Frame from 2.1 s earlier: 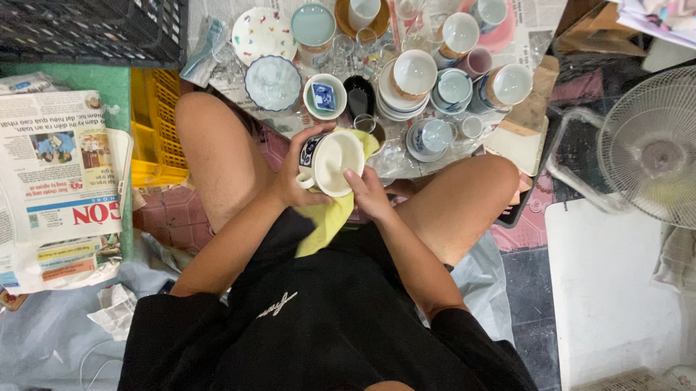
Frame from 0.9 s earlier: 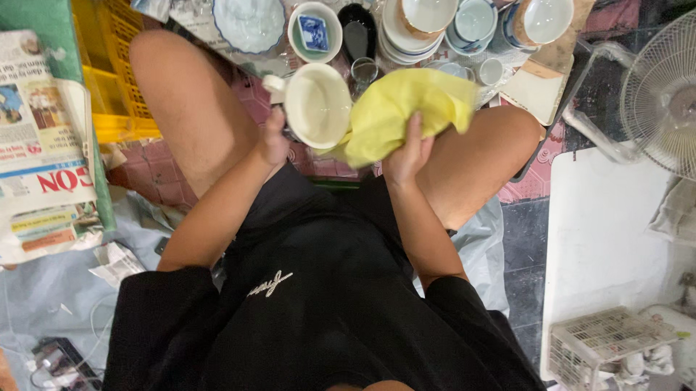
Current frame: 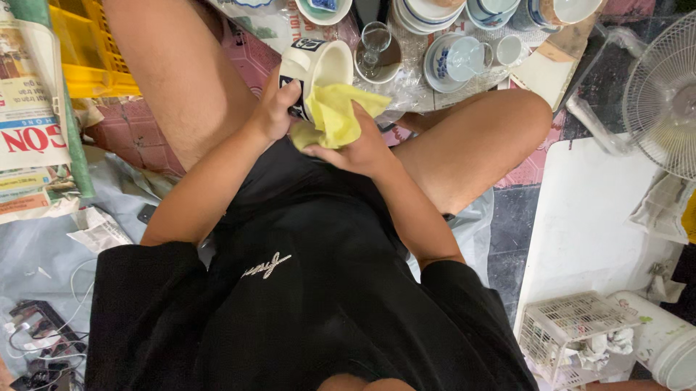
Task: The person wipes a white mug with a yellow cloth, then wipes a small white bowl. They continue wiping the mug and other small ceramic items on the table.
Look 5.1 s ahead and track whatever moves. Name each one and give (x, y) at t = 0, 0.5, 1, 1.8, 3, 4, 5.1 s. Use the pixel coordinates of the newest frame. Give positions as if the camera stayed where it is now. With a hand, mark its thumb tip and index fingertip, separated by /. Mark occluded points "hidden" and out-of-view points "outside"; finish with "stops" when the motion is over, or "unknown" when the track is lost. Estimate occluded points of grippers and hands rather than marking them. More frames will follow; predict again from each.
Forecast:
white two-handled mug with blue pattern: (315, 78) (319, 73) (318, 75) (321, 69) (326, 82) (339, 74) (346, 88)
yellow cloth: (337, 115) (339, 101) (341, 121) (327, 116) (319, 112) (346, 106) (366, 90)
left hand: (293, 87)/(318, 60) (277, 74)/(315, 62) (300, 87)/(318, 60) (286, 64)/(322, 63) (284, 72)/(332, 76) (291, 69)/(339, 39) (355, 141)/(337, 39)
right hand: (309, 151)/(317, 109) (330, 126)/(323, 98) (366, 179)/(325, 116) (335, 121)/(330, 107) (326, 139)/(330, 124) (351, 127)/(342, 109) (359, 119)/(352, 103)

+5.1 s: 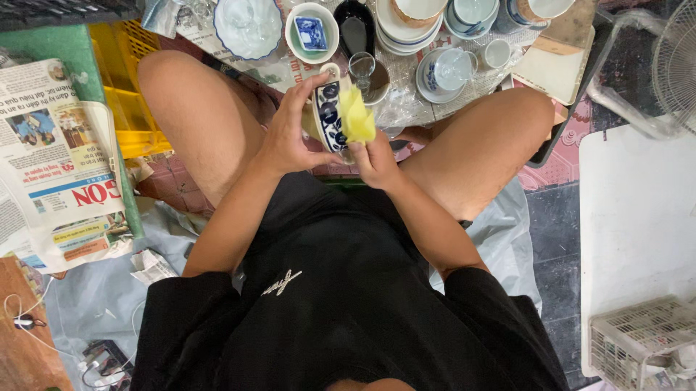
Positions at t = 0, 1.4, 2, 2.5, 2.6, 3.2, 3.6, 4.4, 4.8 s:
white two-handled mug with blue pattern: (334, 116) (337, 112) (338, 114) (342, 108) (354, 98) (329, 110) (333, 108) (341, 117) (342, 119)
yellow cloth: (357, 115) (363, 117) (362, 118) (376, 107) (372, 111) (347, 134) (360, 126) (375, 120) (370, 109)
left hand: (346, 163)/(312, 77) (330, 147)/(328, 84) (328, 146)/(333, 95) (321, 125)/(316, 82) (312, 118)/(311, 75) (316, 133)/(323, 86) (332, 148)/(317, 69) (333, 152)/(332, 97) (332, 152)/(328, 100)
right hand: (353, 142)/(345, 128) (356, 141)/(348, 134) (361, 142)/(355, 117) (368, 130)/(359, 122) (360, 132)/(355, 125) (343, 146)/(334, 126) (348, 141)/(341, 119) (369, 134)/(355, 106) (368, 132)/(353, 121)

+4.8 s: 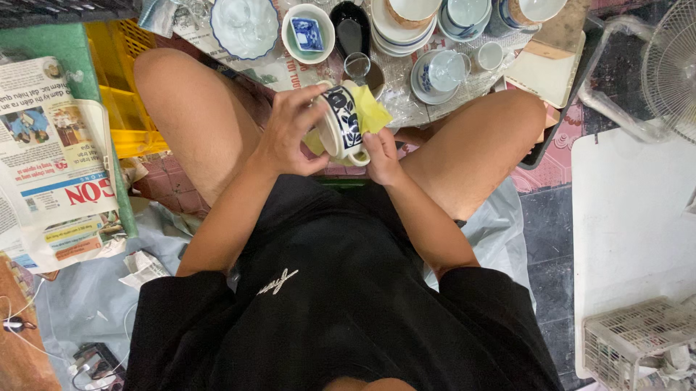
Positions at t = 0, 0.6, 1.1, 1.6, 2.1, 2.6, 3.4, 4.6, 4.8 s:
white two-handled mug with blue pattern: (340, 122) (337, 112) (329, 120) (332, 122) (332, 125) (340, 117) (323, 117) (333, 125) (318, 125)
yellow cloth: (369, 112) (346, 148) (354, 144) (364, 140) (357, 137) (366, 134) (345, 134) (355, 122) (348, 133)
left hand: (330, 154)/(327, 103) (313, 143)/(323, 92) (328, 159)/(317, 87) (336, 144)/(315, 89) (329, 128)/(329, 124) (304, 110)/(306, 85) (323, 157)/(317, 83) (331, 143)/(331, 119) (328, 158)/(313, 95)
right hand: (367, 134)/(352, 123) (342, 156)/(331, 141) (344, 149)/(330, 131) (355, 146)/(351, 120) (357, 149)/(348, 128) (364, 148)/(357, 132) (346, 145)/(330, 134) (360, 143)/(339, 122) (366, 164)/(330, 126)

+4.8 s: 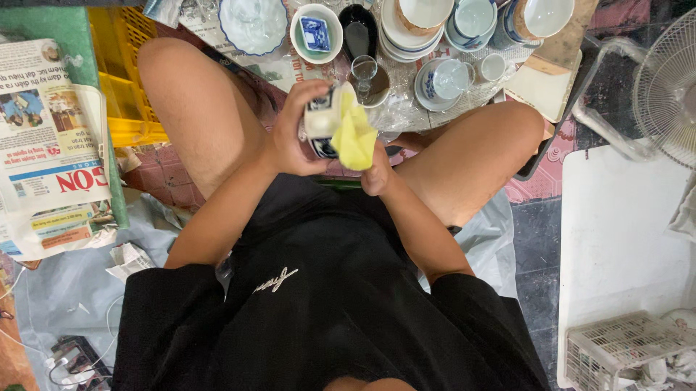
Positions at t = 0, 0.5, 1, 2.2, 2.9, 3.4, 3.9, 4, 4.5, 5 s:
white two-handled mug with blue pattern: (325, 123) (303, 115) (323, 140) (325, 127) (320, 105) (330, 108) (345, 117) (347, 116) (349, 123) (337, 120)
yellow cloth: (355, 133) (334, 126) (347, 134) (355, 133) (359, 113) (360, 121) (376, 117) (379, 116) (381, 131) (369, 122)
left hand: (333, 157)/(323, 92) (263, 115)/(306, 93) (306, 138)/(343, 126) (314, 159)/(319, 81) (321, 144)/(304, 62) (319, 140)/(320, 71) (336, 153)/(336, 90) (339, 152)/(338, 85) (316, 122)/(342, 99) (325, 144)/(336, 87)
right hand: (372, 164)/(336, 125) (351, 143)/(360, 107) (326, 162)/(358, 115) (336, 138)/(353, 106) (358, 127)/(360, 97) (337, 150)/(334, 132) (361, 142)/(352, 130) (363, 139)/(354, 130) (357, 148)/(352, 118) (342, 144)/(341, 115)

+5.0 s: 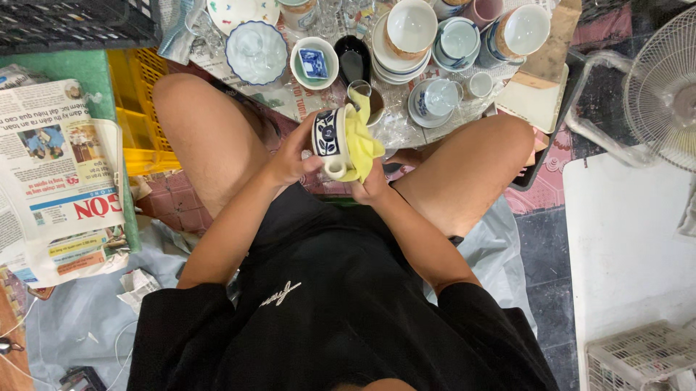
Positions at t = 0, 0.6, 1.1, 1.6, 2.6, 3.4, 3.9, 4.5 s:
white two-handled mug with blue pattern: (332, 141) (338, 138) (332, 133) (305, 128) hidden (316, 125) (332, 133) (339, 133)
yellow cloth: (362, 142) (363, 135) (357, 138) (321, 147) (318, 154) (333, 145) (350, 139) (354, 138)
left hand: (321, 163)/(331, 112) (333, 172)/(333, 112) (337, 172)/(323, 105) (276, 140)/(318, 111) (325, 140)/(338, 141) (302, 154)/(325, 107) (329, 170)/(323, 104) (317, 155)/(331, 112)
right hand: (337, 163)/(336, 137) (348, 164)/(342, 150) (371, 170)/(340, 130) (337, 187)/(325, 147) (314, 196)/(333, 138) (334, 169)/(326, 154) (348, 160)/(342, 157) (352, 159)/(343, 144)

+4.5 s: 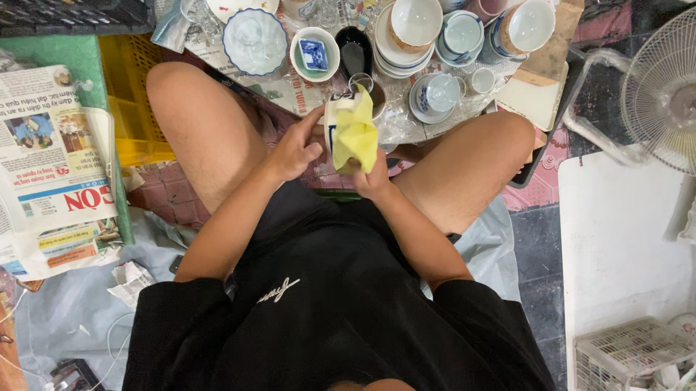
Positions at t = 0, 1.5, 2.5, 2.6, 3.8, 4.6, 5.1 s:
white two-handled mug with blue pattern: (340, 128) (340, 134) (353, 156) (357, 153) hidden outside outside
yellow cloth: (356, 134) (363, 139) (395, 166) (400, 159) (353, 85) (354, 84) (349, 85)
left hand: (318, 150)/(332, 106) (333, 158)/(337, 151) (340, 197)/(350, 127) (349, 198)/(349, 115) unknown
right hand: (353, 155)/(344, 139) (362, 161)/(355, 133) (366, 157)/(386, 156) (373, 152)/(397, 153) (356, 101)/(351, 77) (358, 99)/(352, 78) (376, 89)/(355, 79)

